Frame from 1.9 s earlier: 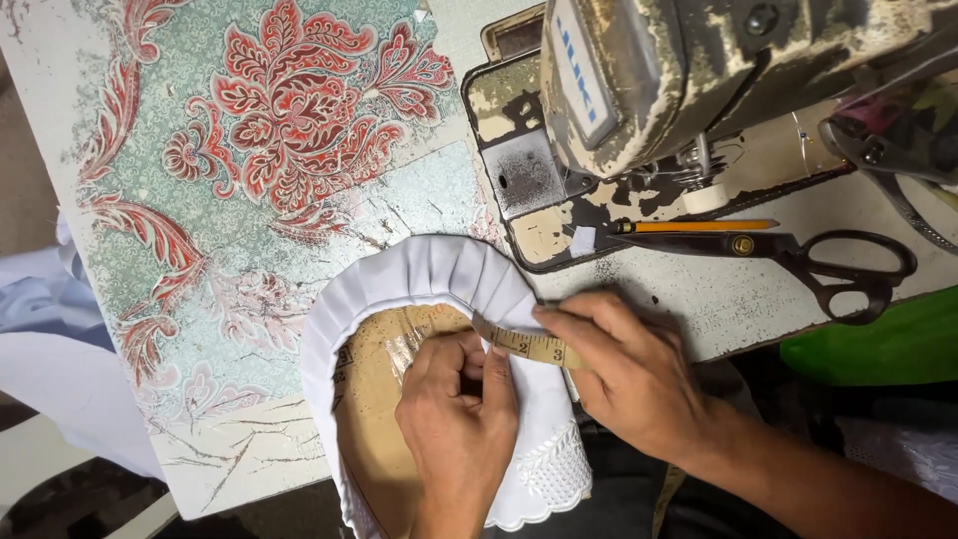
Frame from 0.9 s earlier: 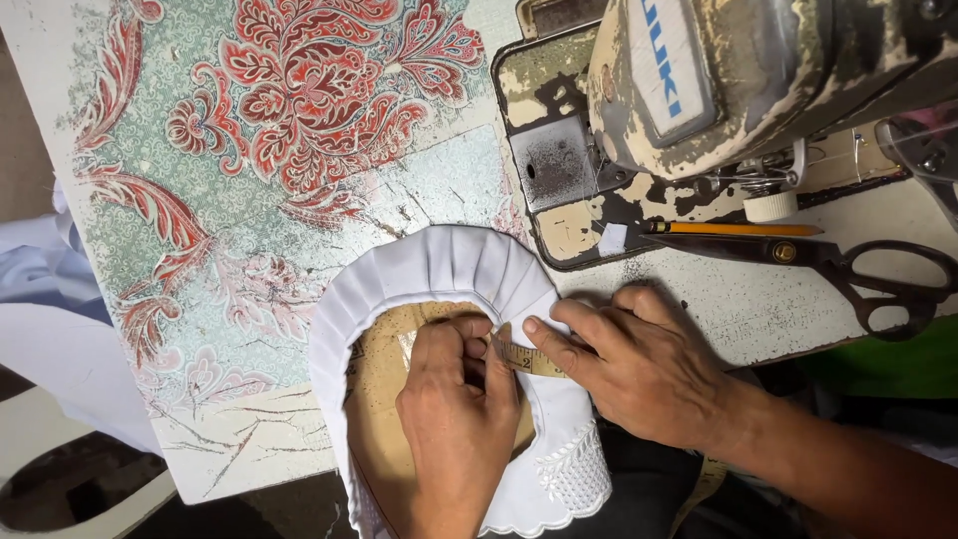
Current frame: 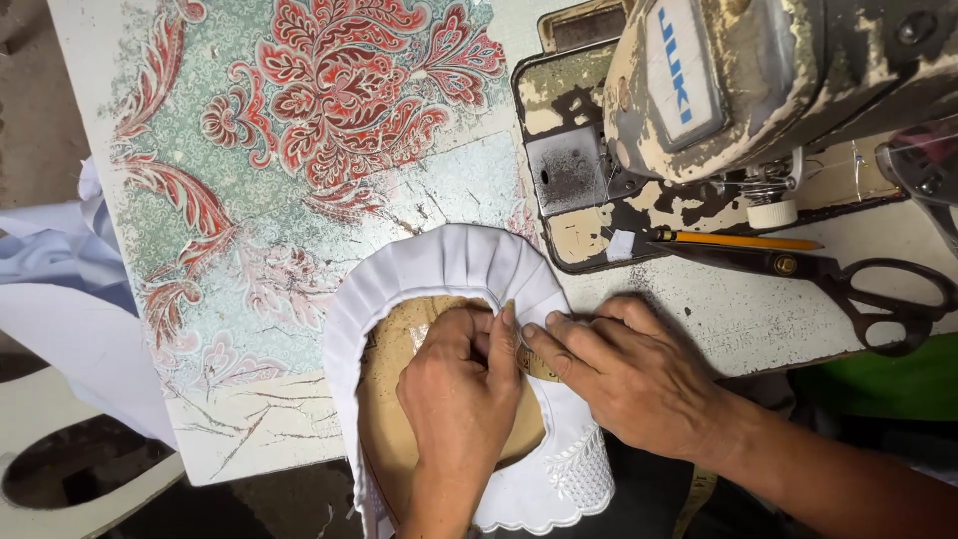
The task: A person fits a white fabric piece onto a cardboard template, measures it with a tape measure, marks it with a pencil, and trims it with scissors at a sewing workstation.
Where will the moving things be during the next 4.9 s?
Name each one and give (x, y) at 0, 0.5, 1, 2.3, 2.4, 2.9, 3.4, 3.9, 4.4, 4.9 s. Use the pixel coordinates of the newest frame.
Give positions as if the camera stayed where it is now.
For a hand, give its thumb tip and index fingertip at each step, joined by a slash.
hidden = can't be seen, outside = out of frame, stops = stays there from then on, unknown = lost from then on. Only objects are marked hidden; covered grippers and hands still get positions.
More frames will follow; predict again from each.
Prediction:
white pleated fabric piece with lace trim: (461, 260) (453, 262) (461, 266) (447, 261) (448, 258) (449, 259) (454, 268) (455, 302) (451, 288) (451, 292)
yellow tape measure: (536, 364) (524, 361) (523, 368) (515, 360) (515, 358) (512, 355) (511, 359) (607, 346) (570, 481) (552, 483)
left hand: (506, 313)/(490, 343) (505, 314)/(480, 334) (502, 313)/(483, 328) (480, 312)/(463, 286) (480, 310)/(463, 286) (472, 306)/(462, 286) (473, 308)/(461, 286) (493, 452)/(486, 395) (521, 514)/(521, 487) (539, 512)/(541, 493)
right hand: (571, 349)/(528, 329) (569, 354)/(523, 330) (571, 348)/(514, 316) (570, 348)/(514, 323) (570, 347)/(514, 325) (563, 351)/(510, 326) (558, 357)/(510, 325) (607, 382)/(602, 327) (601, 463)/(603, 461) (589, 470)/(606, 478)

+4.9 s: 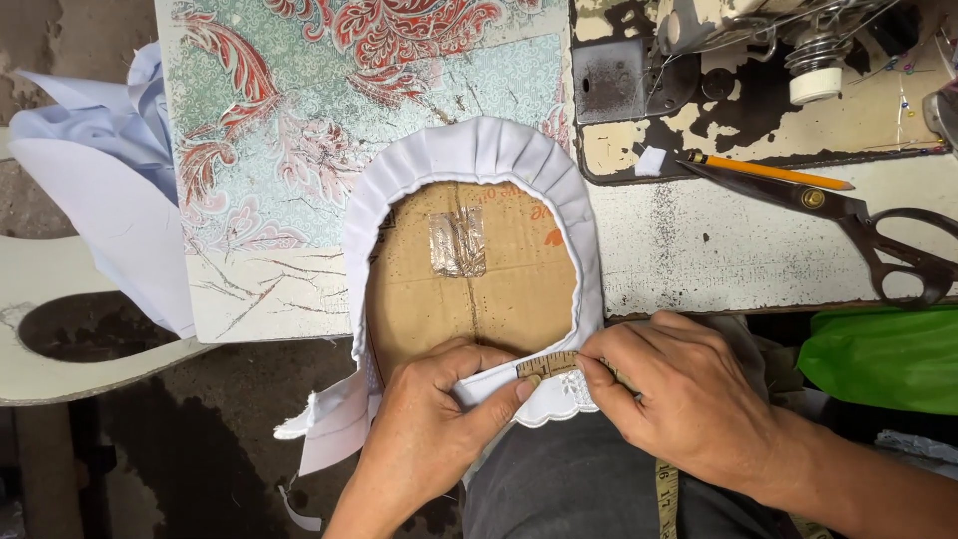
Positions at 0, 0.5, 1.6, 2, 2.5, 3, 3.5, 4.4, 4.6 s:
white pleated fabric piece with lace trim: (482, 151) (478, 149) (490, 148) (471, 169) (449, 174) (447, 175) (442, 186) (448, 189) (457, 198)
brown cardboard template: (470, 292) (470, 292) (471, 285) (443, 301) (416, 309) (413, 307) (405, 324) stops
yellow tape measure: (548, 364) (545, 362) (545, 351) (506, 374) (647, 459) (508, 361) (489, 387) (503, 372) (499, 392)
left hand: (531, 383)/(535, 372) (516, 379)/(523, 379) (522, 364)/(528, 363) (480, 390)/(481, 390) (472, 376)/(475, 373) (471, 382)/(471, 388) (457, 402)/(458, 403) (477, 390)/(477, 391) (470, 405)/(466, 407)
right hand: (585, 358)/(601, 367) (573, 366)/(554, 327) (559, 353)/(556, 341) (535, 359)/(541, 354) (502, 359)/(530, 376) (543, 346)/(541, 337) (510, 374)/(529, 374) (532, 360)/(554, 359) (526, 368)/(552, 378)

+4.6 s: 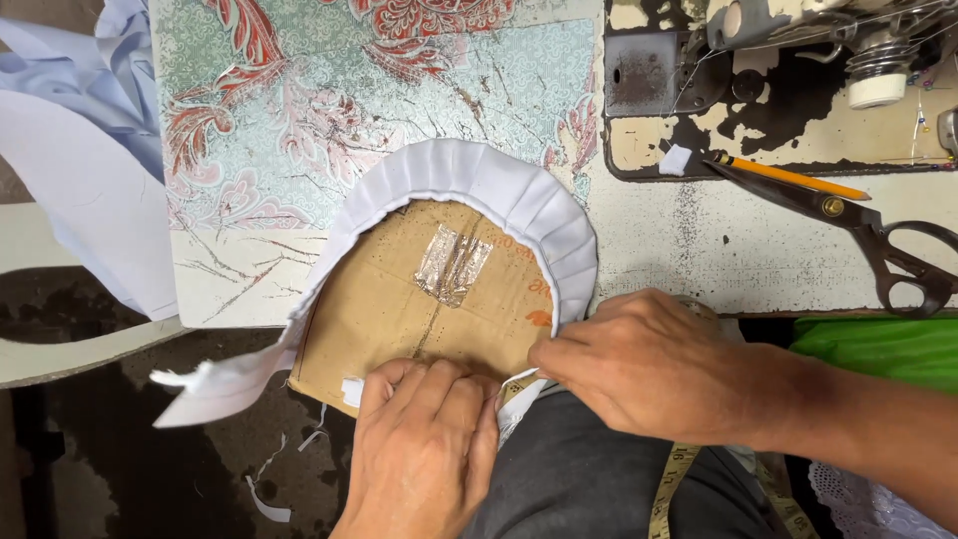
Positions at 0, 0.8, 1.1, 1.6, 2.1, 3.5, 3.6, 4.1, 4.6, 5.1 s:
white pleated fabric piece with lace trim: (491, 178) (549, 186) (603, 201) (591, 208) (580, 218) (565, 280) (566, 279) (554, 279) (546, 277) (542, 285)
brown cardboard template: (431, 308) (442, 286) (465, 276) (451, 287) (438, 286) (413, 298) (414, 297) (402, 296) (390, 300) (385, 302)
yellow tape measure: (521, 385) (542, 359) (542, 375) (519, 381) (523, 391) (508, 401) (505, 401) (510, 384) (500, 390) (497, 383)
left hand: (493, 398)/(485, 400) (495, 375)/(494, 380) (492, 385)/(498, 375) (469, 391)/(463, 395) (489, 391)/(510, 369) (467, 406)/(470, 404) (466, 409)/(467, 408) (480, 396)/(482, 398) (467, 407)/(471, 401) (499, 389)/(494, 369)
right hand: (549, 361)/(576, 372) (581, 346)/(593, 339) (585, 360)/(586, 349) (558, 374)/(561, 360) (531, 373)/(554, 379) (548, 383)/(551, 375) (545, 380)/(543, 381) (535, 368)/(519, 351) (524, 371)/(540, 364) (514, 368)/(535, 370)

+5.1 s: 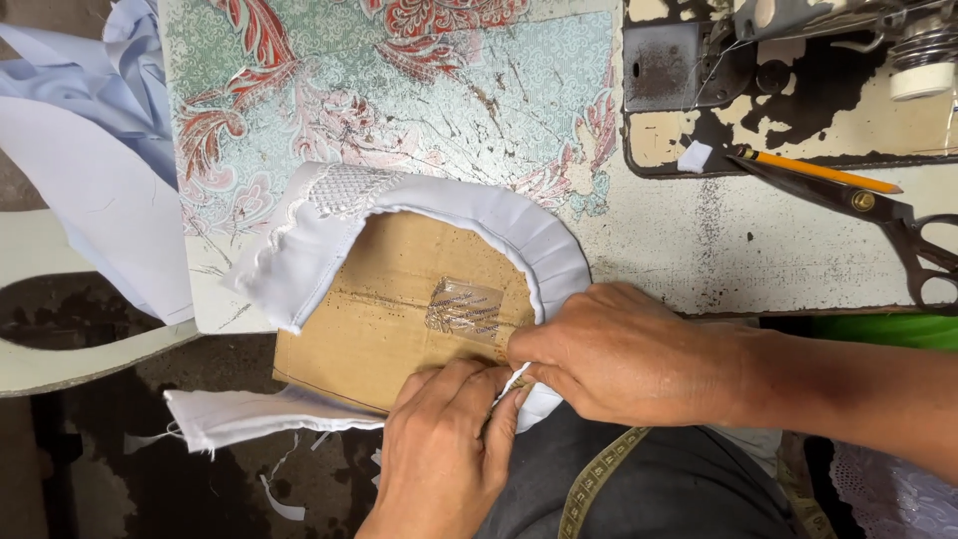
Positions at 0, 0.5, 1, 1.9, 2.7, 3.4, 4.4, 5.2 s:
white pleated fabric piece with lace trim: (561, 287) (567, 301) (557, 313) (527, 449) (519, 427) (506, 428) (500, 441) (488, 454)
brown cardboard template: (401, 307) (395, 316) (394, 324) (403, 304) (439, 270) (421, 280) (448, 268) (446, 267)
yellow tape measure: (516, 388) (533, 398) (502, 414) (531, 408) (514, 406) (499, 406) (500, 421) (495, 427)
left hand: (520, 394)/(513, 374) (498, 419)/(500, 412) (499, 427)/(502, 395) (496, 420)/(503, 409) (504, 408)/(508, 399) (476, 422)/(481, 401) (478, 430)/(482, 410) (459, 432)/(469, 417)
right hand: (533, 371)/(555, 373) (557, 389)/(562, 373) (540, 384)/(562, 389) (564, 387)/(587, 393) (543, 387)/(568, 408) (542, 371)/(566, 387) (543, 410)/(556, 425) (567, 405)/(569, 421)

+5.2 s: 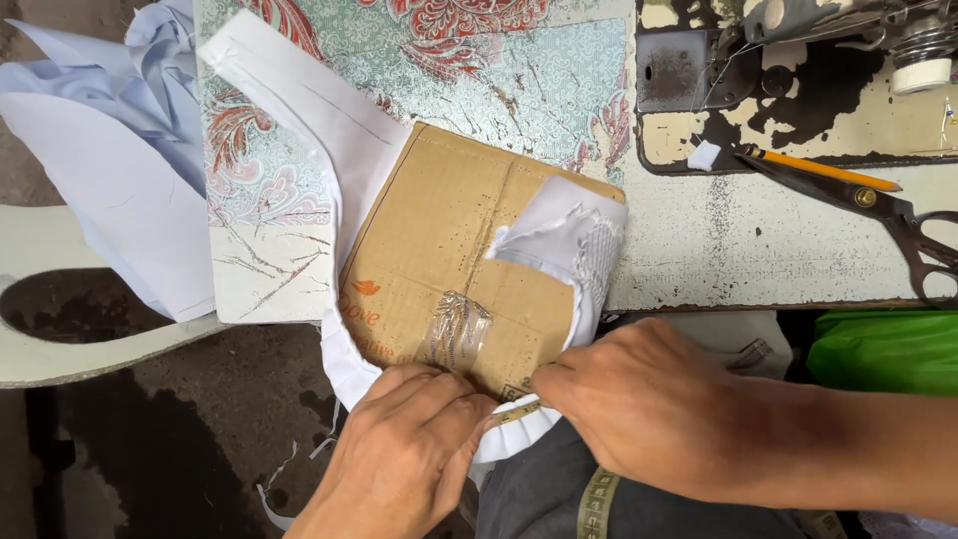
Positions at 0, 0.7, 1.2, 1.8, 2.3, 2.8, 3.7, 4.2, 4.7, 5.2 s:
white pleated fabric piece with lace trim: (509, 440) (511, 422) (369, 313) (359, 316) (358, 313) (357, 306) (298, 279) (347, 293) (354, 317) (484, 495)
brown cardboard template: (467, 258) (518, 234) (502, 242) (482, 251) (484, 244) (486, 238) (486, 202) (474, 205) (472, 218) hidden
yellow tape measure: (515, 413) (541, 392) (558, 444) (542, 457) (534, 363) (561, 455) (610, 453) (601, 439) (656, 432) (546, 436)
left hand: (482, 415)/(491, 402) (507, 395)/(508, 391) (520, 382)/(521, 377) (501, 375)/(500, 378) (506, 377)/(504, 381) (508, 379)/(510, 375) (510, 342)/(518, 348) (536, 322)/(522, 347) (542, 322)/(543, 321) (489, 431)/(468, 445)
right hand: (584, 395)/(586, 409) (620, 379)/(612, 397) (649, 487)/(644, 477) outside/(719, 460) (562, 378)/(562, 357) (579, 335)/(597, 345) (628, 325)/(644, 351) (598, 312)/(595, 317) (647, 290)/(625, 285) (582, 421)/(580, 459)

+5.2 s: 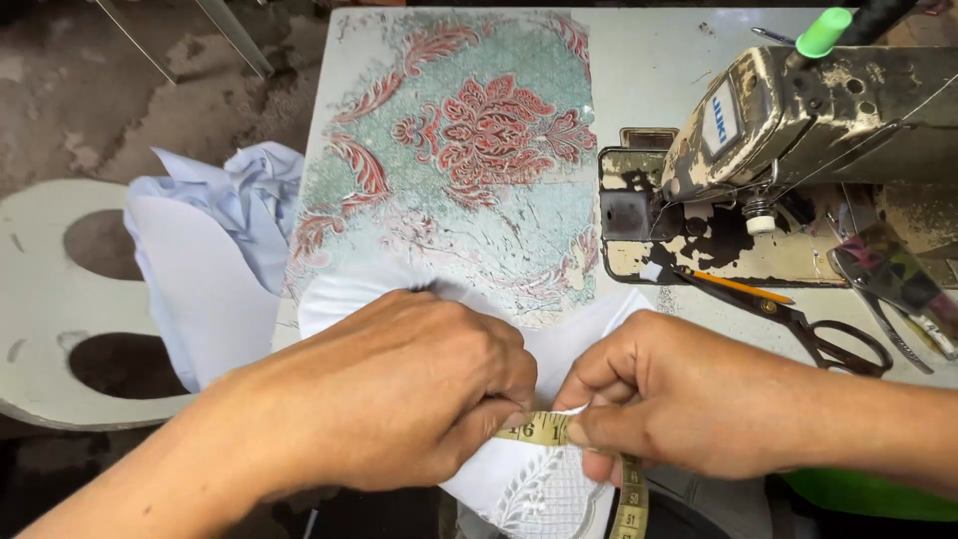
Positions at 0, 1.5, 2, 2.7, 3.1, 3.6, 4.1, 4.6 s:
white pleated fabric piece with lace trim: (494, 472) (518, 486) (521, 469) (524, 468) (523, 463) (524, 462) (528, 450) (477, 315)
brown cardboard template: hidden (514, 391) (521, 383) (534, 382) (598, 465) (596, 457) (599, 448) (542, 388)
yellow tape measure: (539, 428) (536, 428) (530, 409) (557, 398) (551, 393) (541, 383) (567, 367) (532, 282)
left hand: (503, 407)/(488, 422) (503, 426)/(497, 439) (506, 410)/(506, 416) (520, 408)/(502, 435) (518, 404)/(494, 433) (536, 392)/(531, 389) (538, 380)/(525, 401) (490, 312)/(441, 316)
right hand: (565, 430)/(563, 460) (571, 420)/(571, 433) (563, 397)/(572, 427) (581, 398)/(578, 406) (577, 386)/(597, 405) (583, 376)/(599, 398) (606, 370)/(588, 377) (610, 272)/(580, 210)

